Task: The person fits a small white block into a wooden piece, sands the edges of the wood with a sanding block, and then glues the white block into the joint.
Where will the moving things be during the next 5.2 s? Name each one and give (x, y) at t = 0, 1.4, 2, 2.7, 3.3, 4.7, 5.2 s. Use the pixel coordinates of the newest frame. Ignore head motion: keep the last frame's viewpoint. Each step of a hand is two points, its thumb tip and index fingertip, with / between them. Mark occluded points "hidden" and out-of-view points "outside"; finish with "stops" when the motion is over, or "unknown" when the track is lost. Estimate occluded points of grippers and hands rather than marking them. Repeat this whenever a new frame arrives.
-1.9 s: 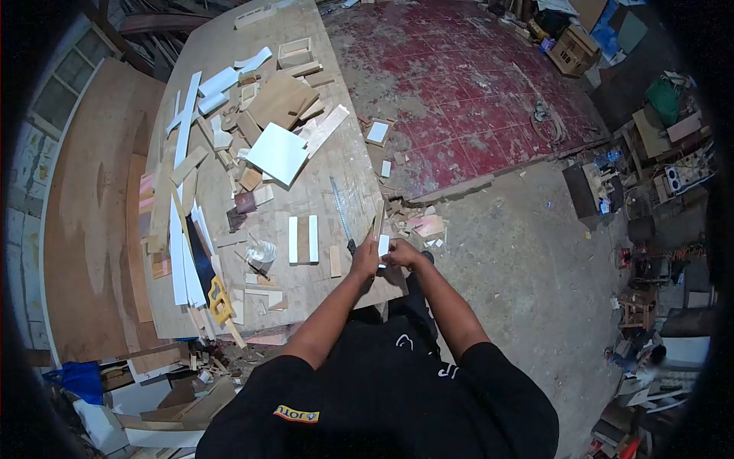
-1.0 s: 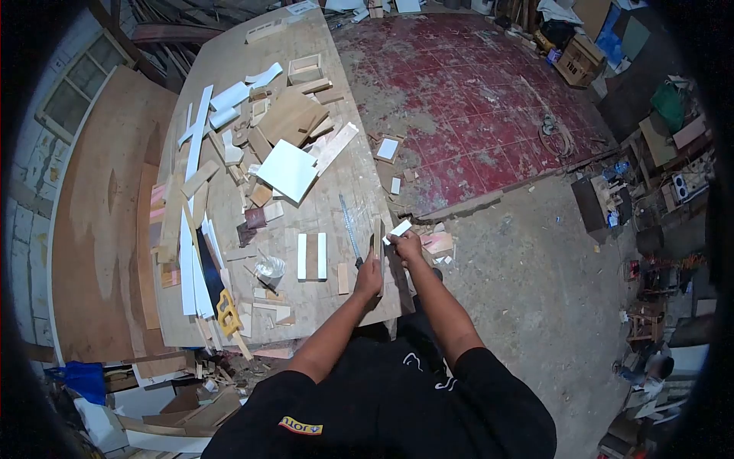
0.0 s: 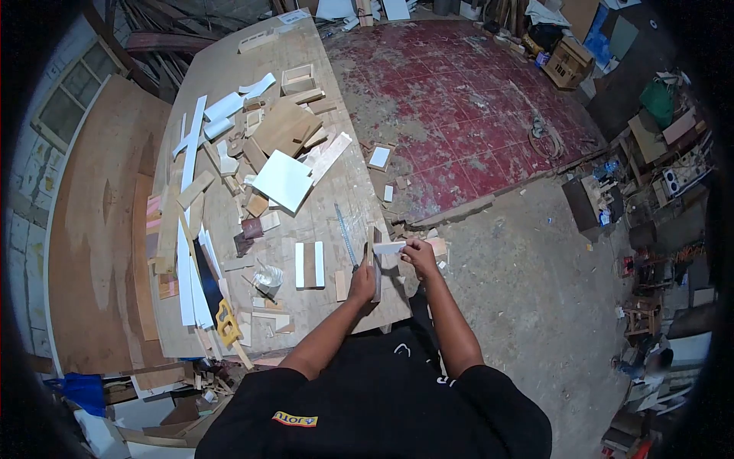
small white block: (390, 248) (385, 266) (392, 263) (392, 262) (401, 263) (389, 283) (390, 277)
right hand: (401, 248)/(401, 243) (380, 259)/(382, 260) (393, 252)/(395, 255) (387, 261)/(390, 261) (397, 264)/(404, 257) (384, 276)/(384, 278) (389, 279)/(389, 278)

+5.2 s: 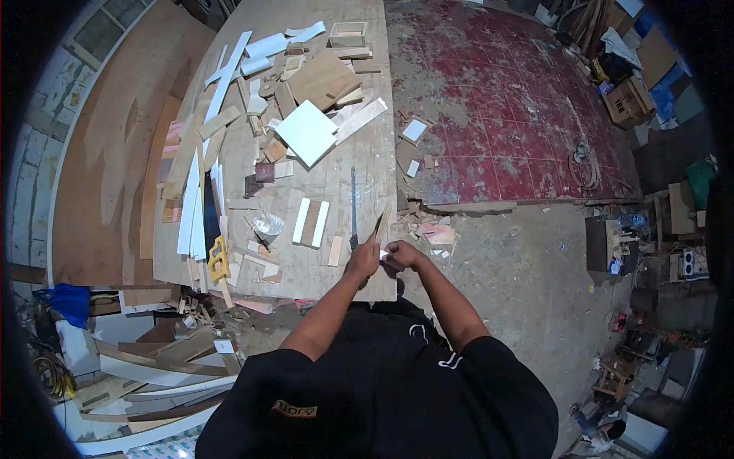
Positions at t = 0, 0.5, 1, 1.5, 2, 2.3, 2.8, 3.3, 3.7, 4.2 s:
small white block: (385, 257) (385, 255) (387, 246) (384, 253) (393, 227) (386, 253) (387, 244) (389, 234) (382, 261) (390, 239)
left hand: (377, 241)/(376, 235) (377, 241)/(378, 235) (376, 241)/(377, 231) (377, 240)/(377, 232) (379, 242)/(376, 225) stops
right hand: (384, 259)/(385, 258) (385, 247)/(385, 249) (385, 248)/(386, 250) (383, 248)/(387, 251) (391, 226)/(390, 229) (384, 251)/(386, 251) (386, 245)/(388, 249) (388, 230)/(388, 233) (381, 260)/(380, 261) (388, 230)/(386, 230)

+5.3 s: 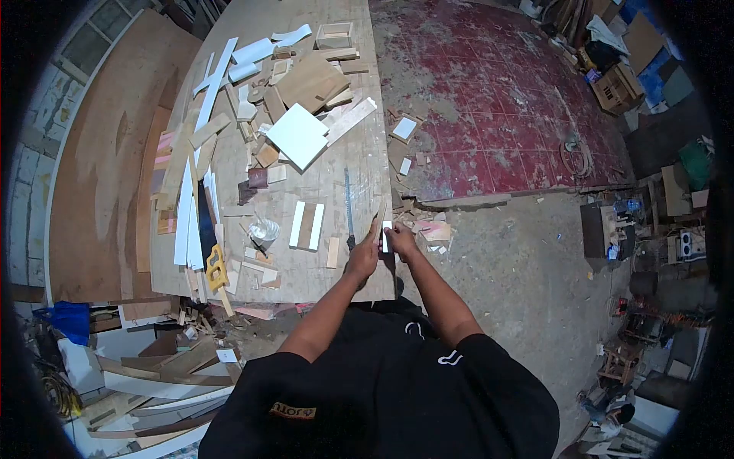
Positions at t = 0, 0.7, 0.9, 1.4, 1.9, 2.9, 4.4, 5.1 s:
small white block: (387, 235) (396, 238) (387, 233) (380, 268) (387, 232) (387, 230) (374, 276) (382, 259)
right hand: (384, 226)/(383, 226) (393, 235)/(393, 238) (386, 227)/(385, 226) (380, 269)/(381, 269) (384, 233)/(382, 233) (387, 229)/(385, 226) (378, 280)/(377, 278) (379, 263)/(379, 264)

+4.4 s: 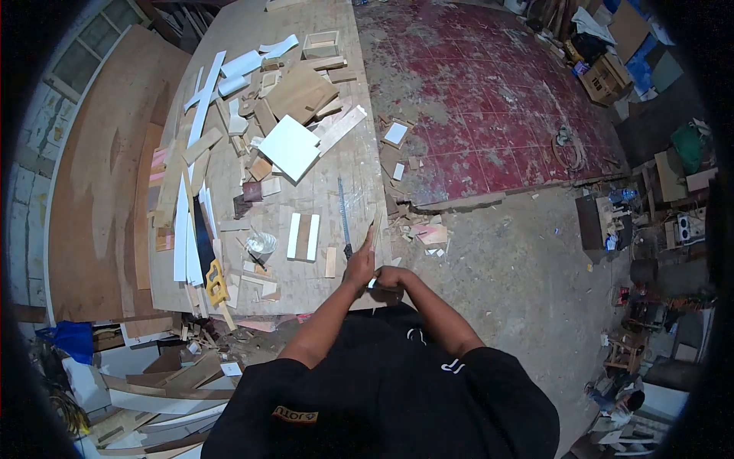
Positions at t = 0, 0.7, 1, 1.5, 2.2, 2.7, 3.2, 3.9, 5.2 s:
small white block: (373, 283) (379, 266) (385, 249) (378, 264) (381, 254) (383, 236) (385, 257) (395, 246) (395, 248)
right hand: (377, 287)/(376, 285) (377, 270)/(377, 271) (384, 253)/(382, 254) (378, 270)/(378, 270) (379, 256)/(378, 259) (382, 236)/(379, 238) (384, 261)/(385, 261) (391, 243)/(391, 237) (391, 245)/(390, 235)

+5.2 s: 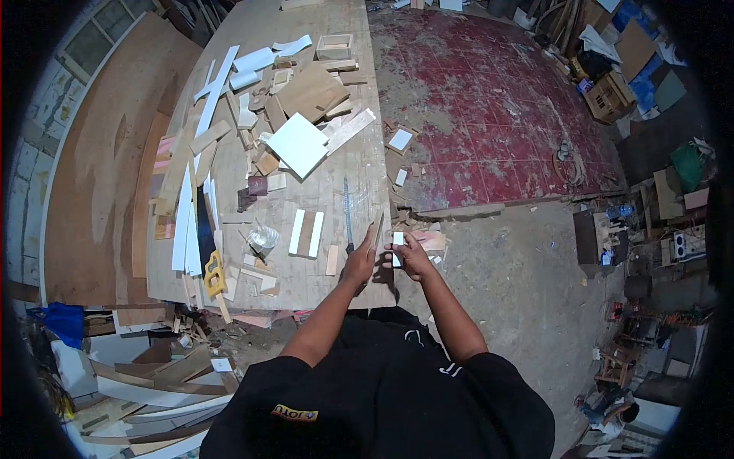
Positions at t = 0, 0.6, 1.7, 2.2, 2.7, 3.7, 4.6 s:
small white block: (398, 248) (390, 252) (382, 254) (395, 237) (381, 247) (388, 264) (392, 251)
right hand: (395, 245)/(394, 236) (394, 257)/(395, 242) (378, 259)/(378, 256) (388, 237)/(389, 236) (378, 252)/(377, 248) (380, 264)/(382, 263) (384, 250)/(386, 251)

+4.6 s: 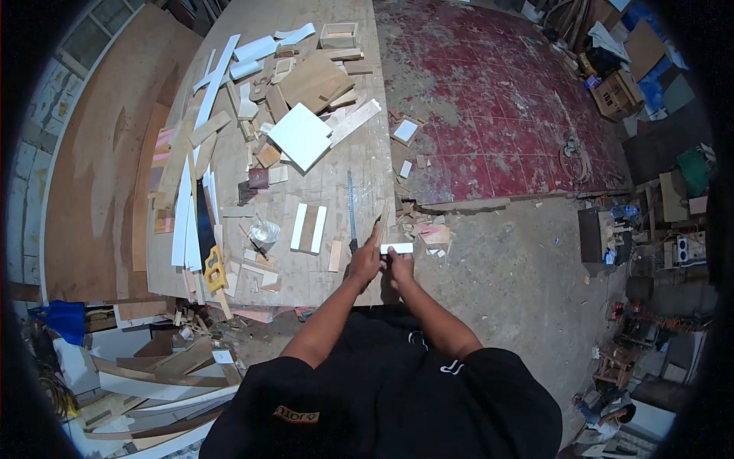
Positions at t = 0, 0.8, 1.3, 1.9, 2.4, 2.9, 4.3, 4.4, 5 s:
small white block: (397, 248) (401, 225) (389, 261) (401, 225) (389, 264) (401, 228) (392, 259) (390, 248) (421, 206)
right hand: (389, 247)/(390, 247) (394, 225)/(396, 224) (384, 265)/(387, 263) (393, 225)/(396, 225) (381, 268)/(384, 264) (394, 227)/(396, 227) (385, 261)/(388, 258) (384, 254)/(386, 249) (413, 205)/(418, 201)

